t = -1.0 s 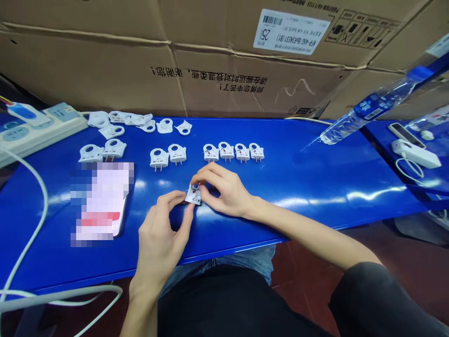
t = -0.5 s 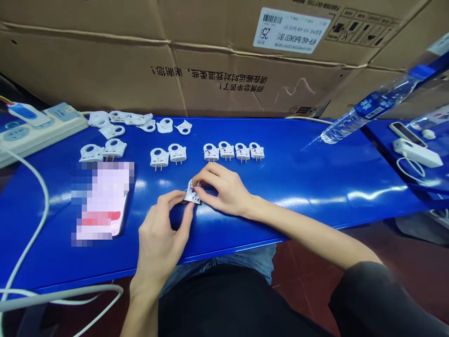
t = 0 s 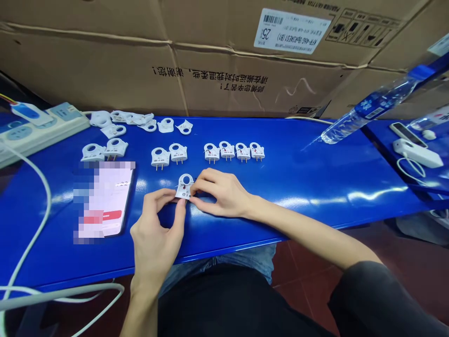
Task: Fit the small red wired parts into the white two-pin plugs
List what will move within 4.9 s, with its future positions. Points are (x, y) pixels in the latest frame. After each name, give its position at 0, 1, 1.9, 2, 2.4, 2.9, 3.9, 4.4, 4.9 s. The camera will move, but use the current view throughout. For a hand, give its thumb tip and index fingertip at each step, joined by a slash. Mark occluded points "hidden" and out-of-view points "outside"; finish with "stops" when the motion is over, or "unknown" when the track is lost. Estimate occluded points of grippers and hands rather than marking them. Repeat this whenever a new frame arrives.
white two-pin plug: (184, 186) (192, 155) stops
white two-pin plug: (178, 153) (178, 153) (178, 153) (178, 153) (175, 151) (170, 155) (185, 185) stops
left hand: (185, 200)/(174, 191) (190, 203)/(182, 190) stops
right hand: (191, 198)/(193, 195) (200, 161)/(203, 161) (192, 159)/(193, 152) (187, 159)/(187, 151) (180, 157)/(179, 155) (177, 161)/(175, 158) (198, 180)/(194, 173) (199, 181)/(192, 174) (200, 177)/(197, 178)

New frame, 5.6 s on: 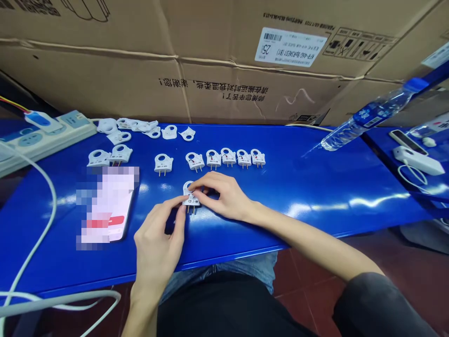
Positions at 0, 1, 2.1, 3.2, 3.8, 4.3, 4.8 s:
white two-pin plug: (191, 195) (193, 196) (191, 196) (176, 173) (175, 160) (178, 162) (179, 162)
left hand: (185, 208)/(188, 198) (187, 209)/(191, 198) (185, 209)/(189, 198) (175, 206)/(164, 189) (176, 207)/(171, 193) stops
right hand: (195, 193)/(189, 192) (195, 193)/(192, 193) (195, 192)/(194, 190) (183, 178)/(184, 177) (183, 166)/(185, 165) (185, 168)/(185, 164) (166, 171)/(167, 164)

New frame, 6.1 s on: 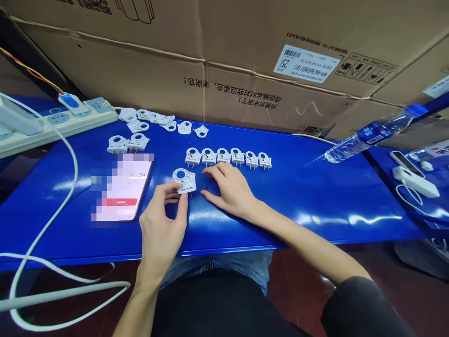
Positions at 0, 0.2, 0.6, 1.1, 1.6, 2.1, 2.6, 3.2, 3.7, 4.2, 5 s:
white two-pin plug: (184, 181) (186, 181) (191, 181) (197, 184) (198, 188) (201, 186) (202, 186) stops
left hand: (186, 193)/(182, 185) (187, 195)/(183, 186) (191, 196)/(187, 188) (195, 198)/(194, 191) (197, 198)/(198, 194) (199, 194)/(200, 190) (198, 194)/(200, 188) (204, 197)/(204, 190) stops
right hand: (202, 190)/(203, 176) (203, 188)/(204, 183) (206, 184)/(202, 180) (206, 183)/(199, 174) (202, 185)/(193, 178) (203, 181)/(198, 176) (207, 177)/(203, 167) (208, 182)/(203, 180) (210, 183)/(204, 182) (212, 181)/(202, 176) (206, 183)/(201, 179)

